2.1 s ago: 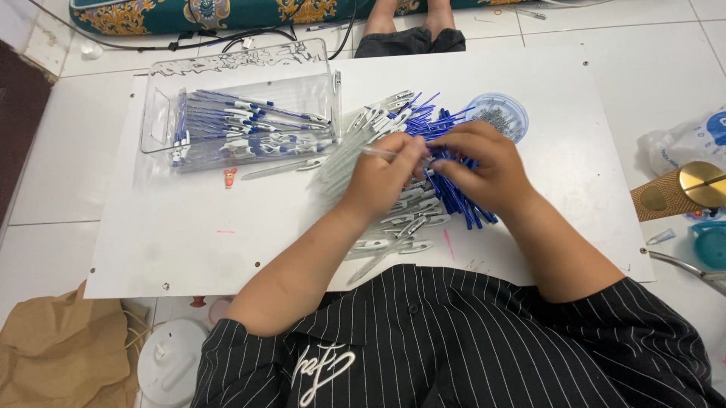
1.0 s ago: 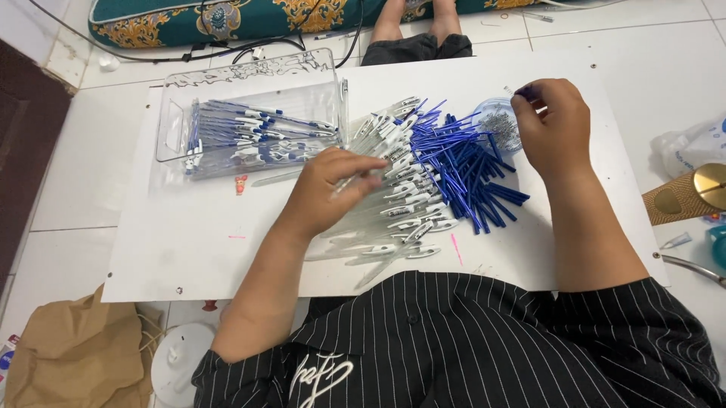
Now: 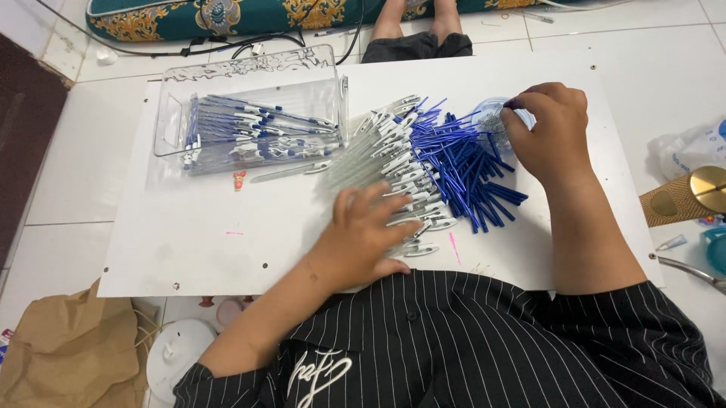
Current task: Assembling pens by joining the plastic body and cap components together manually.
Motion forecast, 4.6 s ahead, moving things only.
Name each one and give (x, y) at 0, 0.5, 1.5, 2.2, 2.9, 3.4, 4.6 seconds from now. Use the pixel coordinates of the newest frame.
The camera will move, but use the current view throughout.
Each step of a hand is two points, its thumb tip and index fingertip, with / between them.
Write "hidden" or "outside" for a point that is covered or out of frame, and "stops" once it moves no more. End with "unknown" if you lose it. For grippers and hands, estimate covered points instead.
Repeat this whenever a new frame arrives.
clear pen barrel with white clip: hidden hidden hidden (318, 109) (424, 156) (417, 152) (406, 142)
left hand: (407, 269)/(415, 227) (420, 263)/(419, 246) (282, 135)/(279, 132) (353, 167)/(351, 79) (453, 190)/(442, 127) (417, 159)/(417, 145) (405, 143)/(423, 142)
right hand: (511, 111)/(512, 104) (504, 117)/(504, 109) (494, 121)/(493, 116) (471, 130)/(475, 113) (464, 169)/(467, 155) (462, 141)/(455, 148) (460, 143)/(442, 138)

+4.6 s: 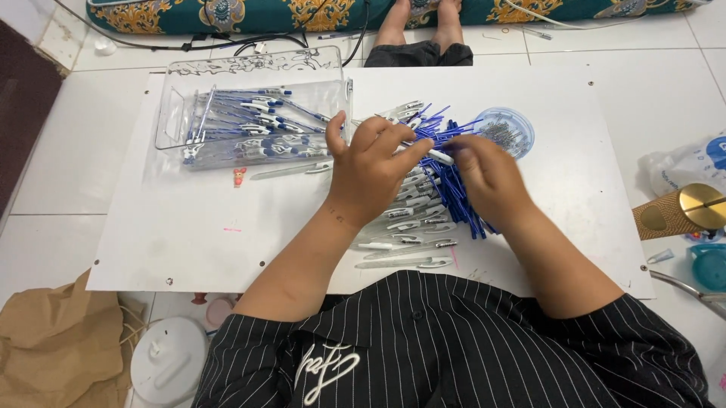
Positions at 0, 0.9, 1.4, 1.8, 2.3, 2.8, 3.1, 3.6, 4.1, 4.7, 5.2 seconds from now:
clear pen barrel with white clip: (411, 145) (376, 115) (401, 128) (406, 136) (387, 162) hidden hidden hidden hidden hidden hidden
clear pen barrel with white clip: hidden hidden hidden hidden hidden hidden hidden (287, 116) (309, 56) (418, 149) (415, 144)
thin blue ink refill: hidden (461, 127) (448, 126) (446, 144) hidden hidden hidden hidden hidden hidden hidden
left hand: (409, 146)/(427, 145) (369, 119)/(388, 107) (388, 133)/(405, 124) (392, 140)/(410, 130) (388, 176)/(392, 166) (341, 116)/(327, 105) (275, 90)/(260, 80) (294, 122)/(294, 114) (305, 63)/(305, 62) (410, 156)/(417, 148) (410, 151)/(414, 142)
right hand: (462, 148)/(444, 143) (485, 130)/(474, 123) (467, 137)/(457, 128) (458, 140)/(457, 137) (513, 125)/(514, 120) (518, 118)/(522, 120) (509, 122)/(513, 121) (495, 128)/(500, 127) (490, 126)/(486, 123) (466, 142)/(459, 144) (478, 128)/(473, 141)

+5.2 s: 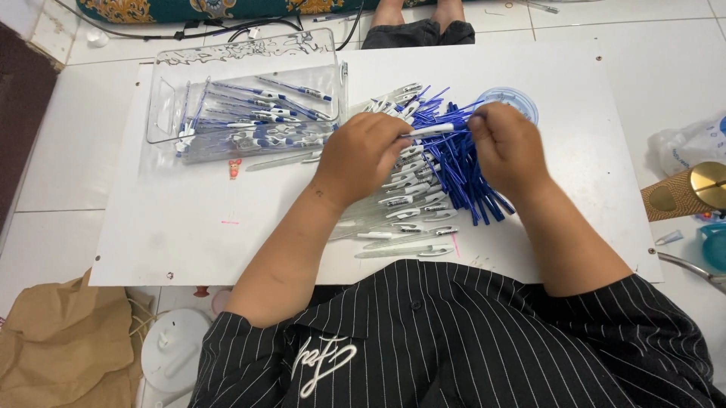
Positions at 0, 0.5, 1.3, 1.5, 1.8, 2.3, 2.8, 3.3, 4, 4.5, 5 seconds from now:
clear pen barrel with white clip: (411, 133) (387, 124) (385, 115) (376, 108) (390, 123) (394, 124) (426, 155) (385, 137) hidden hidden hidden
clear pen barrel with white clip: hidden hidden hidden hidden hidden hidden hidden hidden hidden (272, 52) (409, 134)
dark blue pen tube: (471, 121) (489, 138) hidden hidden hidden hidden hidden hidden hidden hidden hidden
thin blue ink refill: hidden hidden (457, 118) (471, 114) (458, 116) (473, 116) hidden hidden hidden hidden hidden
left hand: (406, 140)/(409, 130) (383, 129)/(387, 122) (378, 111)/(387, 114) (371, 104)/(378, 105) (402, 132)/(397, 107) (387, 123)/(387, 127) (425, 158)/(426, 156) (386, 141)/(389, 136) (290, 71)/(298, 59) (265, 59)/(272, 53) (401, 139)/(408, 123)
right hand: (476, 113)/(472, 128) (500, 127)/(488, 120) (489, 121)/(482, 113) (508, 113)/(499, 105) (493, 116)/(483, 109) (509, 117)/(499, 107) (438, 161)/(431, 148) (530, 98)/(530, 94) (528, 104)/(531, 102) (522, 100)/(525, 97) (458, 133)/(451, 126)

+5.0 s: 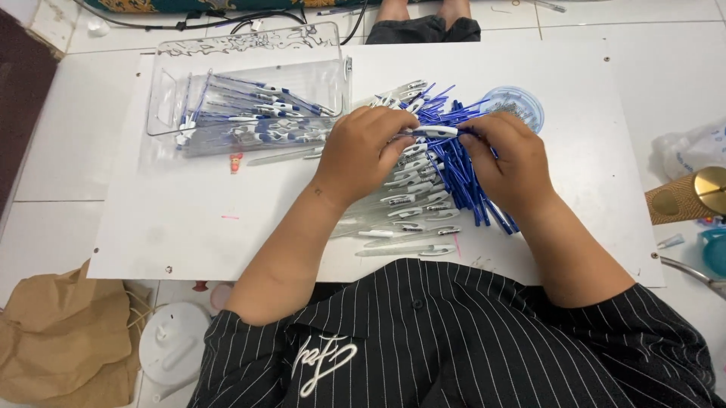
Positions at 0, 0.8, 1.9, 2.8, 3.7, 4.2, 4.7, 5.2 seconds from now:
clear pen barrel with white clip: (417, 131) (382, 104) (379, 100) (430, 151) (393, 130) (389, 132) (389, 132) hidden
clear pen barrel with white clip: hidden hidden hidden hidden hidden hidden (276, 99) (285, 56)
dark blue pen tube: (465, 131) (495, 100) hidden hidden hidden hidden hidden hidden
left hand: (409, 136)/(417, 120) (382, 109)/(385, 99) (376, 105)/(381, 97) (452, 152)/(455, 161) (399, 136)/(397, 128) (234, 102)/(207, 97) (279, 120)/(284, 95) (283, 62)/(287, 54)
right hand: (468, 131)/(461, 124) (526, 96)/(515, 100) (525, 102)/(519, 100) (476, 128)/(453, 151) (534, 89)/(524, 88) (529, 90)/(526, 95) (503, 109)/(501, 107) (508, 104)/(508, 102)

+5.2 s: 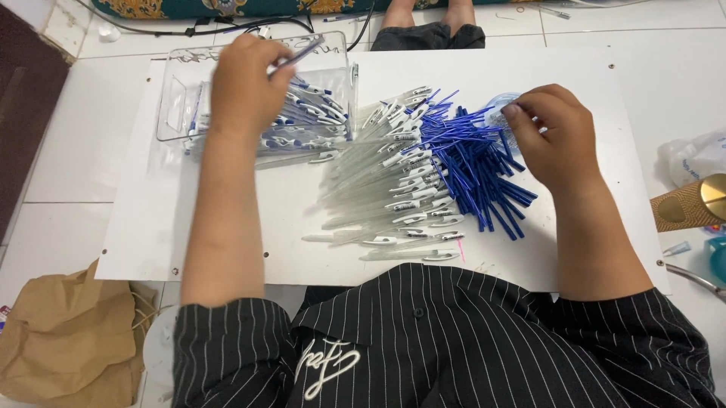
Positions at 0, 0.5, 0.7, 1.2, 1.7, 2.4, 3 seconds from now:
clear pen barrel with white clip: (289, 61) (406, 122) (410, 126) (409, 136) (419, 142) (355, 106) (347, 102)
dark blue pen tube: hidden hidden hidden hidden hidden (495, 123) (495, 140)
left hand: (288, 67)/(291, 59) (404, 128)/(395, 115) (405, 130)/(396, 118) (407, 137)/(398, 126) (416, 148)/(407, 137) (341, 103)/(334, 96) (326, 100)/(322, 91)
right hand: (510, 110)/(510, 109) (466, 145)/(466, 139) (477, 130)/(475, 128) (473, 141)/(466, 146) (490, 133)/(479, 150) (524, 123)/(508, 132) (508, 138)/(506, 148)

